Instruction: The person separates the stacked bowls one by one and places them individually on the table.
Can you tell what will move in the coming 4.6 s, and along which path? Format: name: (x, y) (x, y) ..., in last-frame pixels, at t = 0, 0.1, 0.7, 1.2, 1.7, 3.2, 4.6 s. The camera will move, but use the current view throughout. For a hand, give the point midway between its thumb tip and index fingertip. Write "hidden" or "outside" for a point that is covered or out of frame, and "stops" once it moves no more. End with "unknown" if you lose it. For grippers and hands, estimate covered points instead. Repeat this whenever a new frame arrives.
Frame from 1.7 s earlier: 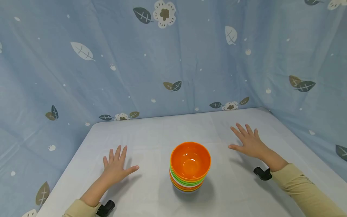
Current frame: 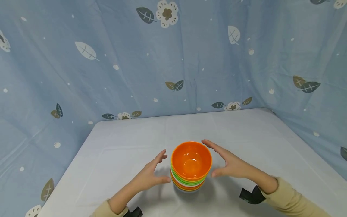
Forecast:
orange plastic bowl: (191, 160) (191, 160) (192, 160) (192, 161) (192, 160) (209, 134) (226, 116)
left hand: (167, 164) (169, 165) (177, 168) stops
right hand: (205, 157) (204, 158) (199, 159) (197, 160) (197, 159) (216, 134) (234, 115)

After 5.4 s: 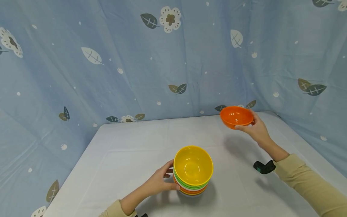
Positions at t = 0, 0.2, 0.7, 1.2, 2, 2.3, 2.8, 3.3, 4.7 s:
orange plastic bowl: (237, 118) (239, 118) (244, 119) (247, 121) (249, 125) (250, 126) (251, 127) stops
right hand: (243, 117) (246, 117) (249, 119) (251, 121) (255, 124) (256, 125) (257, 127) (257, 128) (261, 128)

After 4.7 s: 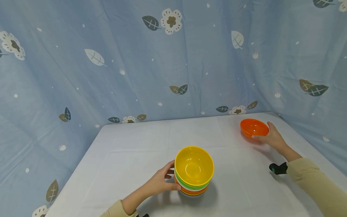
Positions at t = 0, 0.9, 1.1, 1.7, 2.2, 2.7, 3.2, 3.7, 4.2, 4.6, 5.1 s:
right hand: (262, 129) (252, 128) (250, 129) (241, 134) (231, 138) (222, 144) (215, 151) (206, 160) (201, 164) (199, 166) (198, 166)

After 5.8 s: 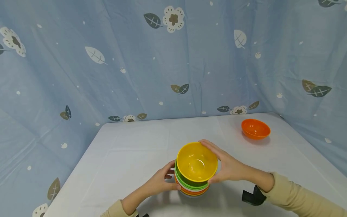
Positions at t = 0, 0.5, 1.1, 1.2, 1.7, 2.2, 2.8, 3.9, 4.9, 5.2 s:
yellow plastic bowl: (197, 162) (199, 156) (201, 148) (201, 146) (202, 138) (204, 132) (207, 129) (211, 129) (214, 131) (215, 131)
right hand: (202, 162) (205, 156) (206, 148) (207, 146) (208, 137) (209, 131) (212, 129) (216, 128) (218, 130) (219, 130)

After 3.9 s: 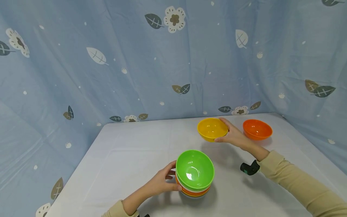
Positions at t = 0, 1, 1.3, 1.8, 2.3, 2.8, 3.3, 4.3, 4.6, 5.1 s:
yellow plastic bowl: (213, 130) (215, 131) (217, 131) (218, 131) stops
right hand: (217, 129) (220, 131) (221, 131) (221, 131) (222, 131) (223, 130) (223, 130) (227, 129) (227, 130) (221, 134)

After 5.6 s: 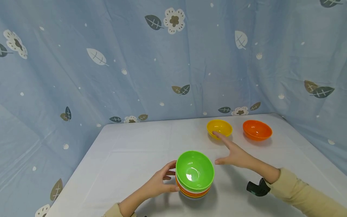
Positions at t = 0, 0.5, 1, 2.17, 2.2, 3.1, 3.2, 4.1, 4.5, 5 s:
green plastic bowl: (195, 170) (195, 170) (195, 170) (195, 170) (195, 170) (195, 170) (194, 169) (193, 157) (188, 149) (181, 141)
left hand: (179, 175) (179, 175) (179, 171) (188, 169) (188, 169) (189, 169) (188, 168) (185, 157) (181, 149) (174, 142)
right hand: (213, 147) (211, 161) (208, 171) (203, 177) stops

